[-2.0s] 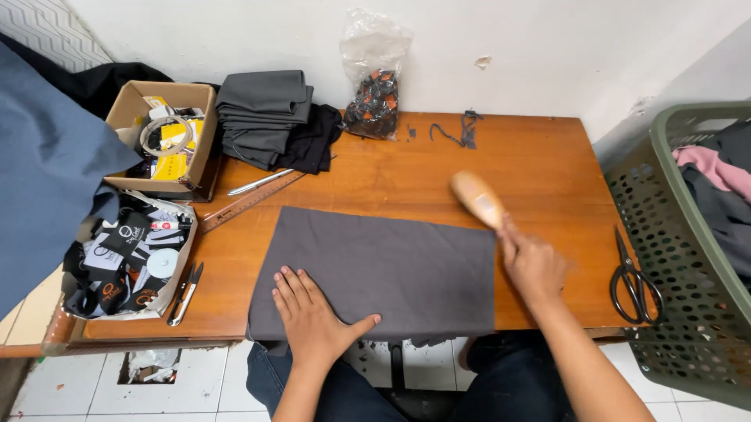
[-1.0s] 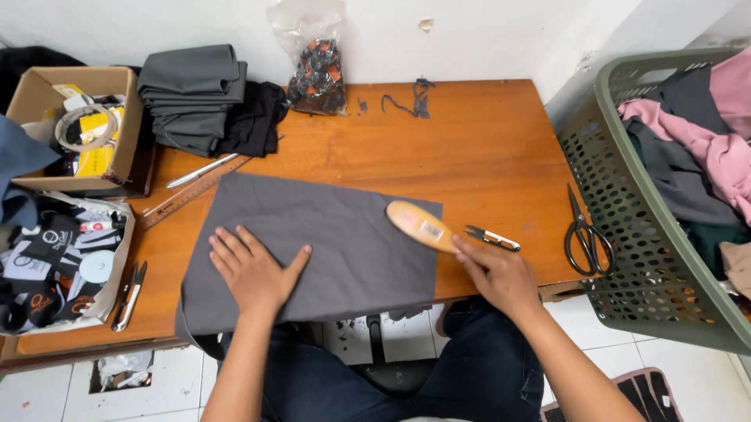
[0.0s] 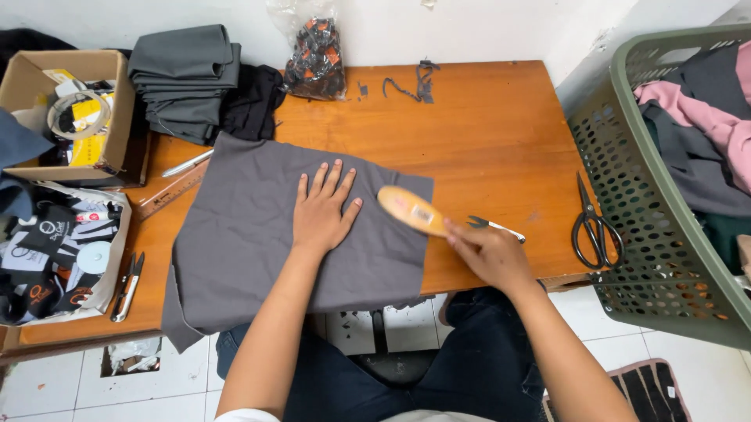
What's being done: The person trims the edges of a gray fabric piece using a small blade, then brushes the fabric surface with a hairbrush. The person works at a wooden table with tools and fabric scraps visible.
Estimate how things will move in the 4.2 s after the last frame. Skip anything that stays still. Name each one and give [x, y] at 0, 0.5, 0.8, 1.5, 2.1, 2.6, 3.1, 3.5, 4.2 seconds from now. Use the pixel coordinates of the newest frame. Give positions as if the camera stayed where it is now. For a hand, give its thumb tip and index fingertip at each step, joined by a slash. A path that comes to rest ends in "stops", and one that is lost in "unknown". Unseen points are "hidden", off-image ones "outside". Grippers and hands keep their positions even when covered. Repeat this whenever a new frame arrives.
wooden hairbrush: [417, 212] [467, 241] [438, 196] [413, 175] [381, 199] [432, 168] [398, 124] [263, 255] [251, 191]
left hand: [359, 202]/[353, 173] [349, 207]/[348, 179] [319, 220]/[312, 192] [250, 221]/[241, 190] [186, 249]/[212, 200] [185, 251]/[211, 200] [174, 287]/[164, 230] [161, 323]/[134, 293] [147, 335]/[117, 305]
right hand: [453, 245]/[448, 232] [494, 294]/[492, 269] [475, 235]/[468, 225] [439, 223]/[431, 210] [426, 245]/[416, 234] [456, 223]/[448, 215] [413, 169]/[406, 153] [317, 263]/[298, 256] [304, 219]/[284, 207]

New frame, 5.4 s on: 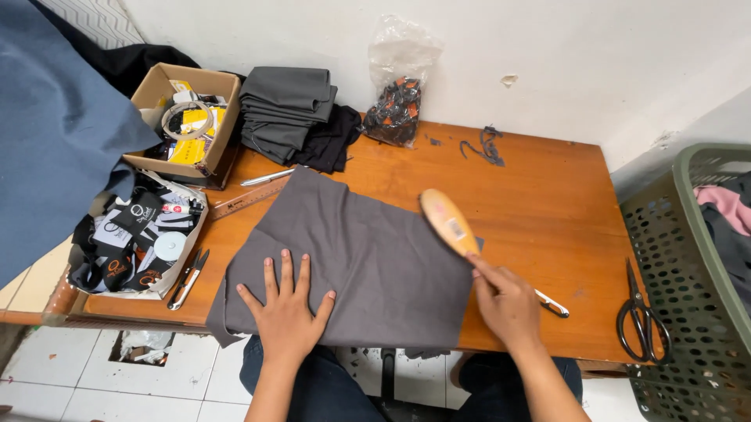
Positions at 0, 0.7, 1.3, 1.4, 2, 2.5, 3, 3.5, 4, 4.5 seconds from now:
wooden hairbrush: [451, 225] [405, 206] [461, 185] [438, 192] [415, 209] [459, 217] [548, 251] [549, 297] [446, 336] [438, 266]
gray fabric piece: [350, 267] [348, 270] [348, 270] [348, 270] [348, 270] [348, 270] [348, 270] [356, 266] [357, 252] [361, 244]
left hand: [331, 293]/[305, 255] [330, 300]/[300, 262] [330, 305]/[300, 267] [330, 305]/[300, 267] [331, 303]/[301, 266] [330, 301]/[301, 264] [331, 294]/[299, 259] [414, 281]/[412, 245] [410, 211]/[394, 181] [411, 219]/[421, 199]
right hand: [478, 274]/[468, 256] [435, 249]/[424, 235] [477, 221]/[469, 208] [462, 234]/[452, 219] [448, 249]/[436, 234] [478, 268]/[471, 251] [563, 305]/[560, 286] [557, 353]/[541, 353] [490, 377]/[483, 347] [472, 302]/[472, 286]

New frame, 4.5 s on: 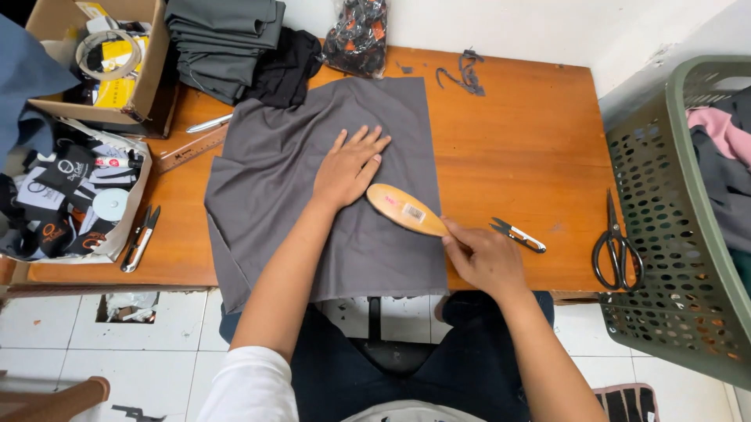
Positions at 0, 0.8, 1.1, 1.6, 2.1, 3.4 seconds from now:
wooden hairbrush: [408, 211] [430, 211] [483, 298] [432, 294] [448, 263] [430, 238]
gray fabric piece: [329, 193] [324, 199] [324, 199] [324, 199] [324, 199] [362, 186]
left hand: [380, 163]/[390, 140] [384, 162]/[392, 149] [389, 165]/[394, 145] [385, 163]/[385, 135] [395, 205]/[404, 168] [259, 243]/[251, 231]
right hand: [444, 246]/[444, 230] [469, 236]/[467, 224] [524, 307]/[514, 289] [474, 296]/[463, 284] [485, 304]/[483, 281] [419, 289]/[446, 290]

